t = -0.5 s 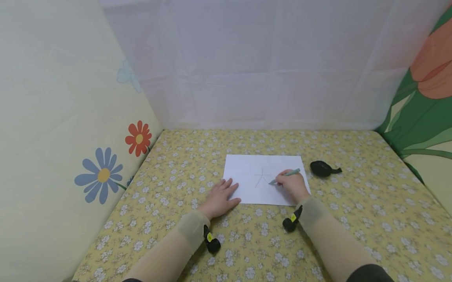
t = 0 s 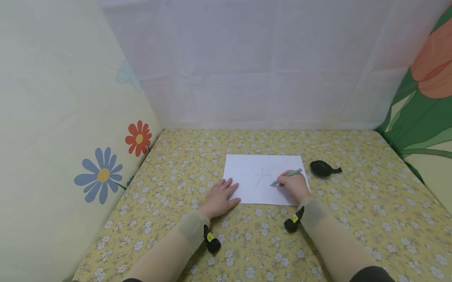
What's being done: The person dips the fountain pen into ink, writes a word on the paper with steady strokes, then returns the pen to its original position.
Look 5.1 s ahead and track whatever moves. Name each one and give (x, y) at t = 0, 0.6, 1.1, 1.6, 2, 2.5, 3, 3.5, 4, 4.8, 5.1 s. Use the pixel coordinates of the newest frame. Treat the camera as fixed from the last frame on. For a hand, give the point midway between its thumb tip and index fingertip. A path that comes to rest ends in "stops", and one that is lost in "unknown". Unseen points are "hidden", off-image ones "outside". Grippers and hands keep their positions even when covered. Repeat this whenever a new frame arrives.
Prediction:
teal fountain pen: (286, 177) (288, 178) (289, 178) (293, 176) (300, 173) (316, 170) (340, 169) (346, 169) (346, 174) (344, 175) (340, 177)
right hand: (271, 179) (273, 180) (275, 181) (277, 177) (282, 170) (298, 163) (329, 162) (336, 163) (338, 170) (334, 173) (332, 177)

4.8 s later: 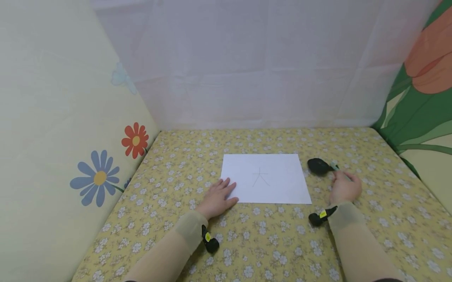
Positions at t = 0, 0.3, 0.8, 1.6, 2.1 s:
right hand: (331, 171) (329, 174) (328, 179) (329, 180) unknown

